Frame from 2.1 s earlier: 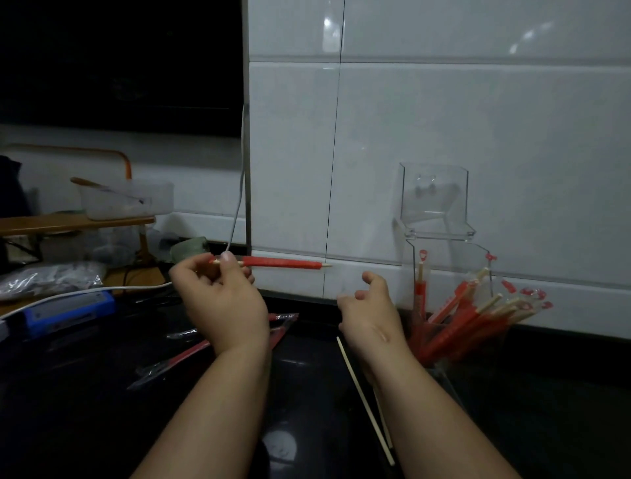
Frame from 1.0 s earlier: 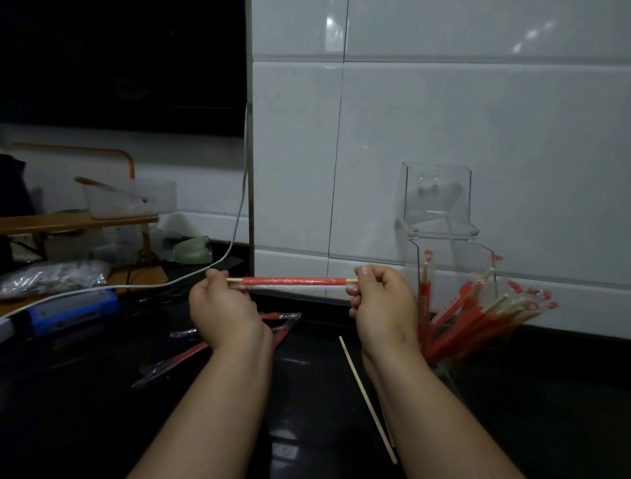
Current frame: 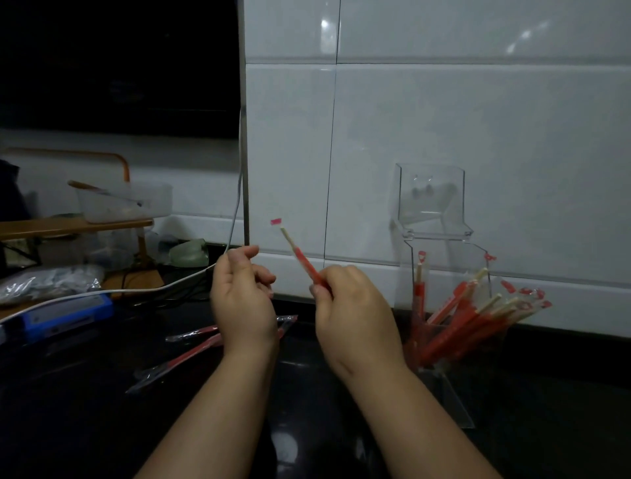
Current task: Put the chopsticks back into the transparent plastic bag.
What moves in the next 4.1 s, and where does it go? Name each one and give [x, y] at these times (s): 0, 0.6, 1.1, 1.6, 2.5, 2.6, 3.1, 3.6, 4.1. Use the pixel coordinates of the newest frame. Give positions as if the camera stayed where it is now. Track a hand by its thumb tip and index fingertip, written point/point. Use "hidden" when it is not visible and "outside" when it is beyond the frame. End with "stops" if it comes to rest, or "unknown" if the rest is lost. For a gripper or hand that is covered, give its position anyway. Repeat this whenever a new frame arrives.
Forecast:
chopstick in red plastic sleeve: [312, 271] [401, 215] [468, 197] [428, 236] hidden hidden hidden hidden hidden
wooden chopstick: [364, 401] [364, 401] [364, 401] [364, 401] [352, 369] [350, 365] [344, 348] [341, 305] [368, 307]
red and clear plastic sleeve: [282, 331] hidden hidden hidden hidden hidden [296, 300] [304, 282] [324, 328]
left hand: [234, 250]/[258, 250] [311, 294]/[309, 300] [310, 294]/[307, 304] [306, 299]/[308, 304] [273, 337]/[272, 327] [272, 334]/[275, 328] [286, 303]/[289, 294] [298, 286]/[291, 270] [332, 308]/[333, 279]
right hand: [313, 276]/[313, 282] [393, 225]/[381, 215] [463, 204]/[451, 196] [444, 223]/[447, 201] [345, 359]/[335, 342] [344, 360]/[335, 343] [339, 315]/[329, 302] [332, 282]/[337, 289] [345, 288]/[349, 286]

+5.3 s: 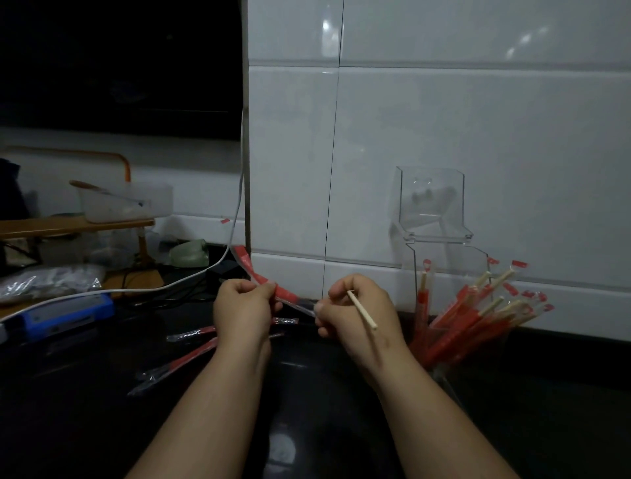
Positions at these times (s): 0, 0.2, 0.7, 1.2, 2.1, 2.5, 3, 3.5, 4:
wooden chopstick: [361, 309] [363, 308] [359, 301] [398, 291] [406, 271] [413, 269] [407, 264] [351, 267] [288, 280]
red and clear plastic sleeve: [266, 285] [273, 286] [284, 295] [295, 300] [296, 282] [305, 275] [321, 275] [306, 273] [302, 279]
left hand: [269, 283]/[259, 285] [266, 277]/[256, 279] [267, 257]/[266, 250] [293, 263]/[298, 259] [307, 270]/[310, 263] [307, 270]/[306, 268] [323, 272]/[320, 265] [307, 273]/[303, 268] [321, 274]/[316, 271]
right hand: [320, 309]/[330, 297] [340, 310]/[340, 302] [333, 281]/[327, 285] [351, 265]/[343, 256] [350, 266]/[341, 270] [357, 261]/[349, 269] [348, 261]/[342, 271] [398, 247]/[364, 255] [343, 260]/[348, 269]

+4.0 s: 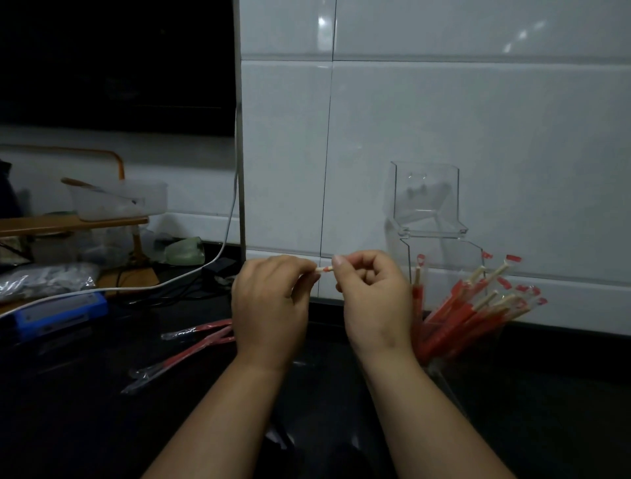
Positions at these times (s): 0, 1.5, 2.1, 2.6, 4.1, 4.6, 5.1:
wooden chopstick: [281, 277] [273, 292] [282, 294] [283, 255] [425, 287] stops
red and clear plastic sleeve: [296, 276] [273, 292] [282, 294] [283, 255] [425, 287] stops
red and clear plastic sleeve: [185, 354] [185, 354] [185, 354] [185, 354] [185, 354] [196, 359] [287, 312]
left hand: [315, 270]/[310, 267] [216, 260]/[214, 259] [239, 267]/[229, 255] [235, 270]/[246, 260] [262, 301]/[274, 286] [266, 330]/[265, 326] [296, 284]/[296, 295]
right hand: [337, 256]/[342, 265] [302, 310]/[304, 313] [290, 294]/[293, 300] [309, 256]/[308, 251] [338, 277]/[323, 271] [343, 364]/[341, 347] [343, 363]/[344, 343]

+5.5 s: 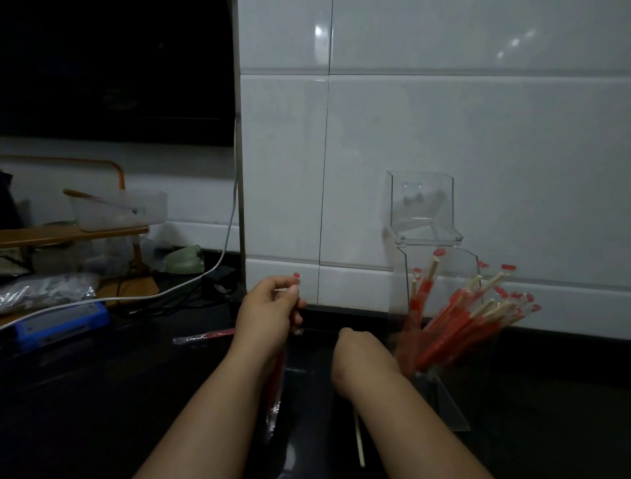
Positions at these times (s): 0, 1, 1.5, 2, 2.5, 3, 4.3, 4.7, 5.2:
wooden chopstick: [358, 425] [328, 309] [397, 254] [394, 255] [389, 252] [389, 250] [329, 277] [318, 282] [266, 285]
red and clear plastic sleeve: [276, 365] [265, 355] [272, 359] [273, 361] [272, 364] [271, 367] [278, 303] [294, 296] [266, 285]
left hand: [292, 287]/[301, 282] [274, 271]/[277, 262] [290, 269]/[294, 264] [300, 275]/[304, 269] [302, 278]/[307, 271] [310, 283]/[312, 276] [320, 288]/[323, 282] [319, 284]/[320, 279] [306, 282]/[306, 282]
right hand: [342, 365]/[344, 342] [340, 305]/[318, 298] [354, 249]/[338, 251] [351, 252]/[337, 255] [348, 252]/[337, 266] [348, 252]/[338, 267] [356, 254]/[345, 244] [345, 258]/[346, 266] [331, 272]/[329, 278]

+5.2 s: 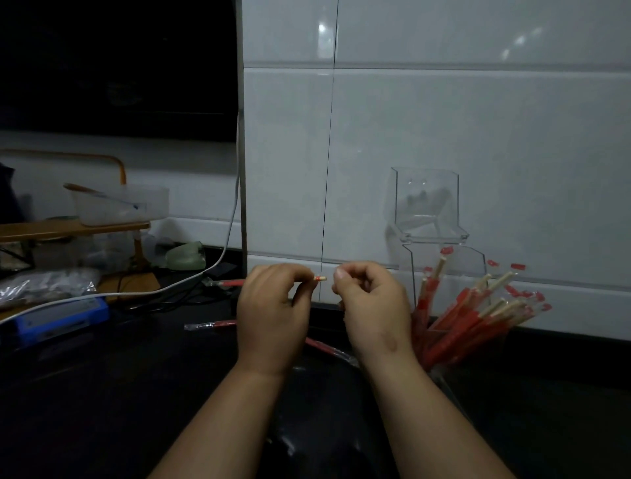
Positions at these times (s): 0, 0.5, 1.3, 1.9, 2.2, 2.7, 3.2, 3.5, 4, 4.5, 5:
wooden chopstick: [268, 281] [293, 274] [291, 280] [277, 297] [291, 295] [309, 251] [355, 220] [426, 226] [423, 259] [420, 293] [420, 293]
red and clear plastic sleeve: [268, 281] [293, 274] [291, 280] [277, 297] [291, 295] [309, 251] [355, 220] [426, 226] [423, 259] [420, 293] [420, 293]
wooden chopstick: [384, 413] [384, 413] [384, 413] [384, 413] [384, 413] [384, 413] [384, 413] [384, 413] [384, 413] [370, 424] [362, 430]
red and clear plastic sleeve: [312, 342] [312, 342] [312, 342] [312, 342] [312, 342] [312, 342] [312, 342] [312, 342] [312, 342] [318, 344] [316, 355]
left hand: [309, 279]/[308, 280] [297, 274]/[299, 270] [222, 266]/[211, 263] [216, 275]/[203, 265] [239, 270]/[233, 255] [245, 277]/[253, 265] [248, 275]/[258, 268] [249, 277]/[258, 270] [291, 297]/[298, 287] [312, 340]/[324, 327] [309, 344]/[324, 331]
right hand: [335, 269]/[332, 275] [349, 273]/[343, 276] [350, 285]/[364, 274] [322, 294]/[315, 300] [302, 288]/[301, 293] [330, 265]/[321, 256] [378, 235]/[372, 220] [417, 234]/[438, 198] [375, 254]/[358, 238] [347, 356]/[344, 347] [344, 366]/[349, 349]

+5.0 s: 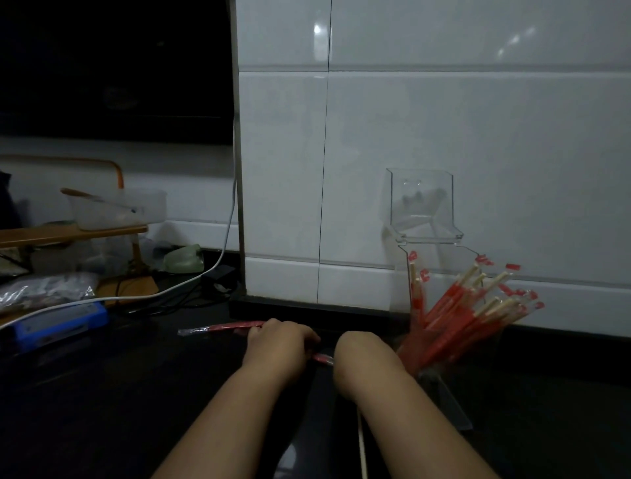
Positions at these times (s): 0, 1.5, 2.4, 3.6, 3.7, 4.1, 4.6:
wooden chopstick: [361, 430] [382, 296] [338, 329] [393, 284] [394, 285] [412, 291] [404, 286]
red and clear plastic sleeve: [314, 356] [285, 278] [273, 284] [282, 281] [282, 281] [283, 281] [288, 282]
left hand: [308, 345]/[322, 332] [290, 277]/[300, 271] [243, 273]/[244, 255] [289, 264]/[286, 248] [289, 265]/[289, 250] [291, 265]/[291, 254] [296, 267]/[296, 258]
right hand: [342, 366]/[347, 350] [336, 263]/[348, 270] [349, 300]/[342, 301] [363, 252]/[330, 272] [363, 251]/[330, 271] [383, 250]/[344, 266] [371, 250]/[336, 272]

